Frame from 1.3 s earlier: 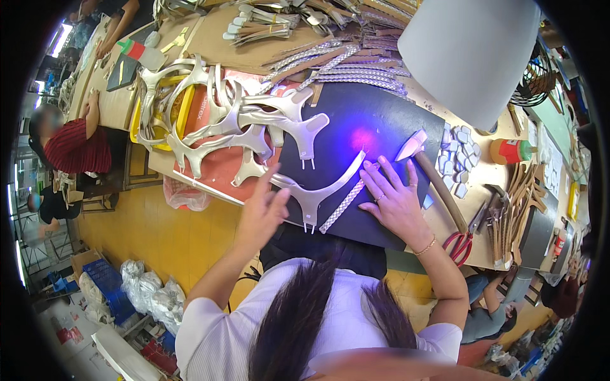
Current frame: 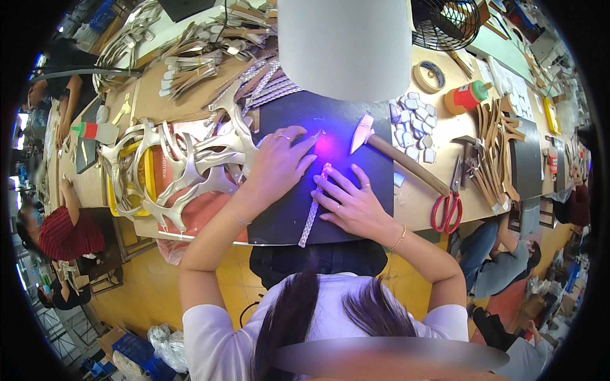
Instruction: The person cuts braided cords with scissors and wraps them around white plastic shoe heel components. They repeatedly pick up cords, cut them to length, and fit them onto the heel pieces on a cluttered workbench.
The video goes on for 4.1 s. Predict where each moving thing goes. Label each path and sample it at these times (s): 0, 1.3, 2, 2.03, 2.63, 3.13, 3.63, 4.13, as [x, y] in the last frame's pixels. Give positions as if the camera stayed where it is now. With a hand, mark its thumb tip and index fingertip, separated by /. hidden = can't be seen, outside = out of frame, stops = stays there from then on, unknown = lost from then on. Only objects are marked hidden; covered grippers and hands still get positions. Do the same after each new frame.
silver Y-shaped shoe piece: [246, 155] [257, 172] stops
silver braided cord: [314, 207] [294, 182] stops
left hand: [303, 148]/[308, 133] [306, 184]/[317, 163] [313, 182]/[318, 165] [313, 182]/[318, 166] [315, 177]/[320, 163] stops
right hand: [326, 214]/[317, 193] [329, 204]/[326, 177] [330, 204]/[330, 184] [330, 204]/[330, 184] [330, 202]/[329, 181] [333, 197]/[333, 169] [333, 195]/[333, 169] [412, 131]/[413, 122]

